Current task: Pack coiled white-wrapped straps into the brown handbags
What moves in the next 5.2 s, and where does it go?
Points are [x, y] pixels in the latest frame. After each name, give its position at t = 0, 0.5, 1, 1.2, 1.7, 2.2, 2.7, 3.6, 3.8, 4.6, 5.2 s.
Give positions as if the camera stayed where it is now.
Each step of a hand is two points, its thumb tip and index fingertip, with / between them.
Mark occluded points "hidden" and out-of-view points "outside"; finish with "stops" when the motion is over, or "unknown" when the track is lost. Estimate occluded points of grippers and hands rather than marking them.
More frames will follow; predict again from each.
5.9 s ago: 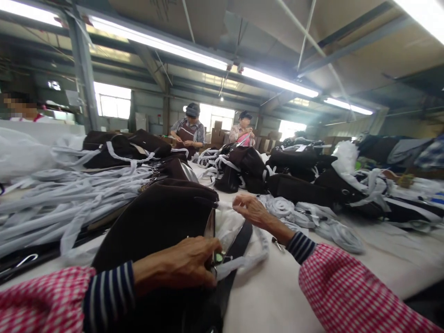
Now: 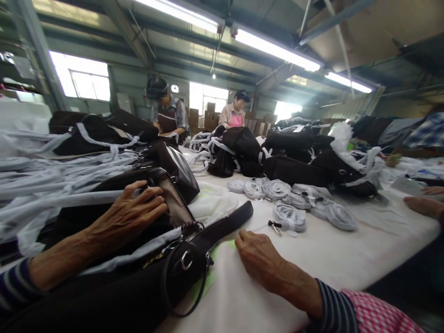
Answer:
brown handbag with white-wrapped handles: [121, 261] [122, 257] [120, 257] [121, 258] [125, 256] [125, 251] [127, 250] [139, 253] [138, 253] [143, 251] [140, 254]
small green scrap: hidden hidden [228, 248] [232, 251] [229, 246] [166, 200] hidden hidden hidden hidden hidden
left hand: [152, 206]/[165, 211] [154, 207]/[163, 209] [156, 208]/[163, 212] [155, 209]/[164, 212] [161, 207]/[162, 212] [161, 206]/[163, 211] [161, 204]/[159, 213] [154, 195]/[164, 190] [153, 201]/[167, 192] [151, 205]/[170, 190] [150, 206]/[169, 193]
right hand: [245, 251]/[240, 253] [246, 247]/[239, 249] [231, 232]/[235, 237] [236, 251]/[235, 250] [235, 242]/[236, 251] [172, 198]/[169, 203] [167, 201]/[163, 205] [177, 218]/[177, 212] [177, 217]/[180, 213] [179, 213]/[175, 212] [179, 214]/[182, 213]

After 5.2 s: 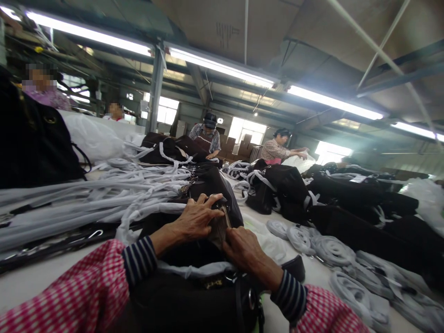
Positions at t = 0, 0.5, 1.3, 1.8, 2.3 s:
brown handbag with white-wrapped handles: [191, 273] [191, 270] [186, 260] [200, 260] [195, 269]
left hand: [207, 226]/[223, 218] [206, 226]/[224, 218] [216, 219]/[223, 222] [226, 228]/[224, 235] [225, 229]/[224, 231]
right hand: [227, 244]/[229, 242] [228, 247]/[222, 243] [225, 226]/[224, 230] [239, 242]/[233, 237] [245, 302]/[245, 283]

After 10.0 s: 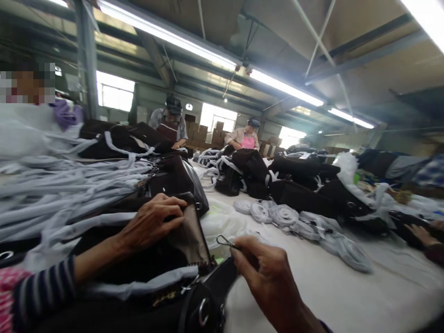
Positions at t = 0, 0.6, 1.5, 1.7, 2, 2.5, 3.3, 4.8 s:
brown handbag with white-wrapped handles: [142, 282] [135, 289] [133, 290] [134, 287] [144, 282] [142, 281] [138, 281] [136, 257]
black metal thread snips: [228, 243] [178, 233] [184, 224] [184, 223] [185, 222] [187, 219] [186, 217] hidden
left hand: [183, 219]/[180, 224] [176, 214]/[178, 220] [177, 222]/[176, 227] [175, 215]/[182, 218] [181, 214]/[179, 219] [180, 220]/[177, 224] [176, 217]/[177, 222] [181, 219]/[191, 216]
right hand: [231, 251]/[229, 257] [184, 238]/[184, 243] [186, 230]/[184, 232] [186, 226]/[184, 231] [187, 224]/[184, 229] [188, 226]/[186, 225] [189, 222]/[184, 230] [179, 229]/[184, 230]

